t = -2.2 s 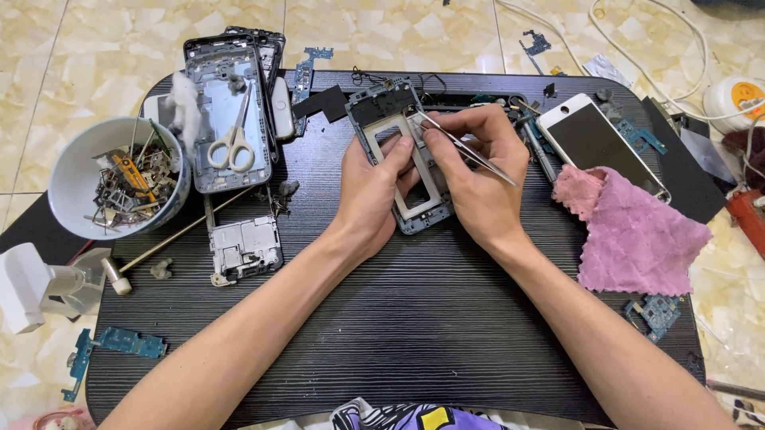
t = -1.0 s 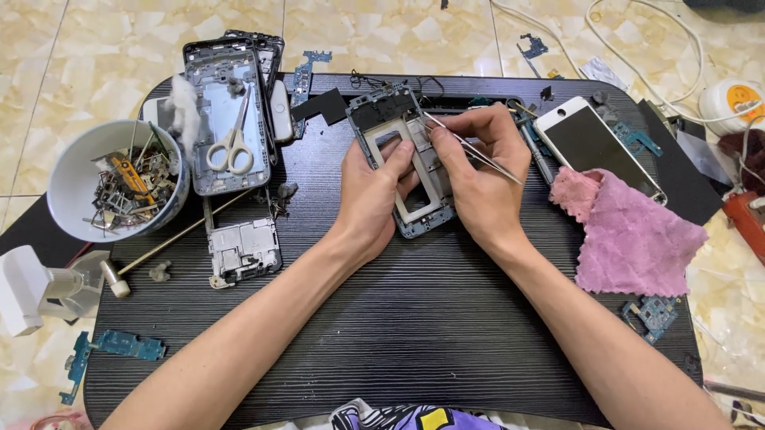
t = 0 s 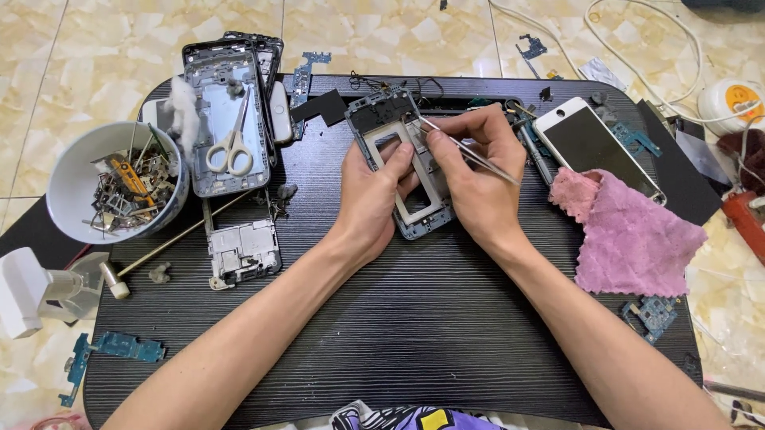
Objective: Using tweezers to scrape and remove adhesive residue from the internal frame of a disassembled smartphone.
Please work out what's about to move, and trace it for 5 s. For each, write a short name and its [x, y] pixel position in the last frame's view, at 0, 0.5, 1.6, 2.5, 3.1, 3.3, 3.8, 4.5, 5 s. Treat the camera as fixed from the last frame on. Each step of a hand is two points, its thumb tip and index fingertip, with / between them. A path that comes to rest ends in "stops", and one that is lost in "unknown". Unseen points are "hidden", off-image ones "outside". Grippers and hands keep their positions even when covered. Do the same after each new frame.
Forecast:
left hand: [408, 147]/[399, 130] [409, 149]/[398, 132] [414, 140]/[404, 130] [419, 131]/[416, 117] [413, 130]/[414, 122] [413, 130]/[413, 124] stops
right hand: [433, 135]/[443, 129] [431, 135]/[442, 130] [426, 137]/[438, 133] [428, 136]/[435, 133] [426, 127]/[426, 132] [427, 129]/[429, 137] stops

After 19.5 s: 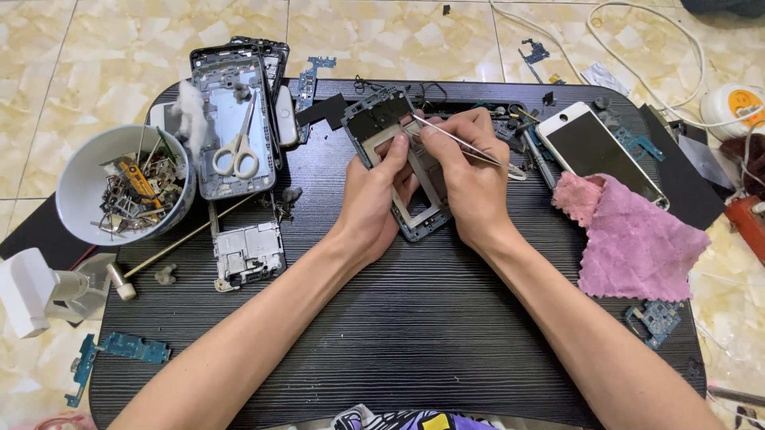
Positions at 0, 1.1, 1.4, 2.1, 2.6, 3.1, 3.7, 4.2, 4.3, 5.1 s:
left hand: [404, 128]/[413, 129] [396, 142]/[388, 132] [401, 146]/[334, 98] [403, 153]/[347, 105] [405, 154]/[351, 102] [408, 162]/[354, 104] stops
right hand: [425, 129]/[421, 134] [417, 144]/[412, 141] [420, 137]/[414, 140] stops

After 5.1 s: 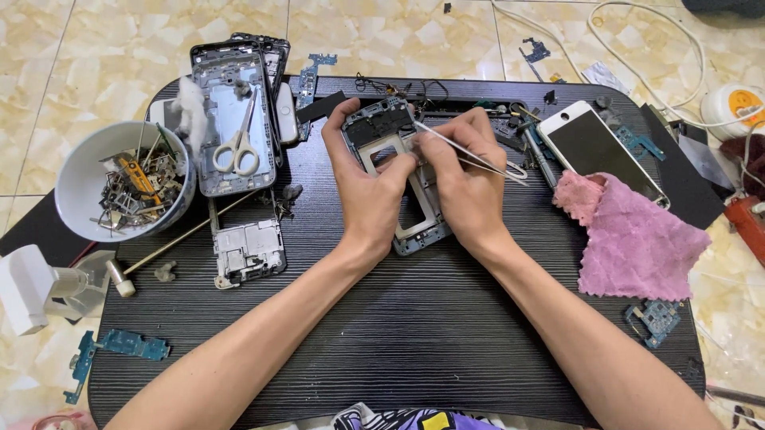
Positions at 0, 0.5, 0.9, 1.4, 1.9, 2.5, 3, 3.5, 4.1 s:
left hand: [410, 162]/[358, 102] [410, 161]/[354, 99] [412, 161]/[357, 100] [409, 161]/[354, 99] [420, 155]/[359, 102] [418, 158]/[389, 114] stops

